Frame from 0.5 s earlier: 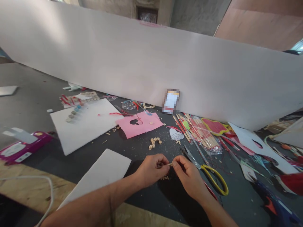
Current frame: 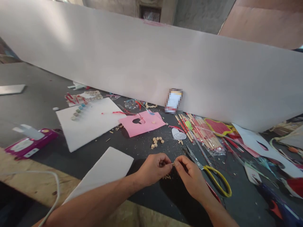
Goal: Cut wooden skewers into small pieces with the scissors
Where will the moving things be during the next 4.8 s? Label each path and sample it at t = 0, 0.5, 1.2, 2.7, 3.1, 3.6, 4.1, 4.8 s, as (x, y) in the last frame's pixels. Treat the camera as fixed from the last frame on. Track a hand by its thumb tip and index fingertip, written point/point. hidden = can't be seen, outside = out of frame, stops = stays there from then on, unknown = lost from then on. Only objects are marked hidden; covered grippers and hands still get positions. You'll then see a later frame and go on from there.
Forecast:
right hand: (176, 161)/(176, 168) (175, 161)/(175, 167) (176, 161)/(176, 167) (173, 162)/(173, 163) stops

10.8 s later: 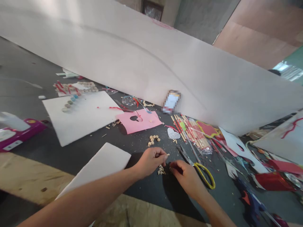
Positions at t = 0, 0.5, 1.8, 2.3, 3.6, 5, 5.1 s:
short wooden skewer: (166, 155) (166, 155) (171, 160) (172, 164) stops
scissors with red and yellow handles: (195, 166) (193, 170) (182, 188) (182, 189) (181, 185) stops
left hand: (168, 155)/(167, 160) (168, 155)/(167, 161) (172, 161)/(169, 167) (174, 163)/(168, 170) (173, 161)/(169, 166) (172, 163)/(169, 166) (172, 163)/(170, 166)
right hand: (171, 167)/(169, 167) (197, 175)/(198, 166) (175, 203)/(179, 172) (177, 198)/(177, 172) (173, 190)/(177, 170) stops

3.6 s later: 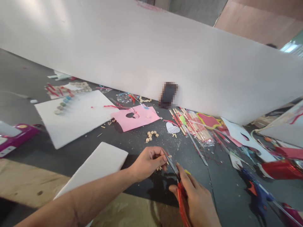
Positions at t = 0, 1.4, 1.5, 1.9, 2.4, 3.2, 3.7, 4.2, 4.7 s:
scissors with red and yellow handles: (180, 181) (180, 183) (181, 183) (185, 185) (178, 180) (177, 179) (179, 181) (177, 180) (180, 180)
right hand: (173, 186)/(176, 165) (172, 184)/(175, 166) (172, 186)/(176, 166) (167, 190)/(175, 165) (170, 180)/(173, 164) (170, 180)/(173, 164) (171, 183)/(175, 164) (170, 179)/(172, 165) (173, 180)/(175, 164)

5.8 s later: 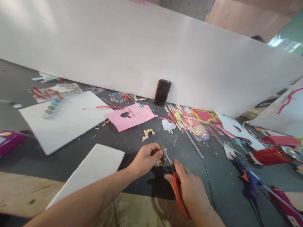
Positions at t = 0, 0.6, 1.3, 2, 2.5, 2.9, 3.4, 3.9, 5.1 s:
scissors with red and yellow handles: (174, 172) (175, 173) (173, 173) (191, 159) (195, 158) (196, 161) stops
left hand: (166, 151)/(164, 157) (168, 152)/(165, 159) (165, 150)/(162, 157) (161, 146)/(160, 151) (157, 141)/(157, 146) (157, 141)/(157, 146) (157, 139)/(156, 144) (155, 137)/(154, 141) (153, 131)/(154, 134)
right hand: (169, 173)/(171, 160) (170, 175)/(171, 159) (168, 172)/(169, 160) (188, 163)/(192, 149) (197, 158)/(196, 153) (172, 124)/(172, 122) (168, 121)/(170, 118) (168, 156)/(165, 158) outside/(97, 207)

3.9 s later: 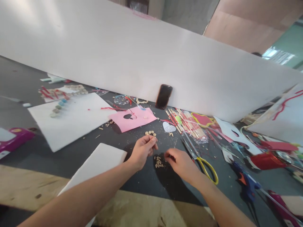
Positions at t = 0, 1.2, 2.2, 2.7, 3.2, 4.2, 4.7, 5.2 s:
white charging cable: (12, 99) (12, 99) (12, 99) outside outside (135, 148) (144, 145) (142, 150)
left hand: (157, 138)/(156, 142) (155, 132)/(156, 135) (8, 58)/(18, 58) (6, 73)/(7, 71) outside unknown
right hand: (168, 156)/(166, 158) outside/(100, 204) (133, 194)/(124, 189) unknown

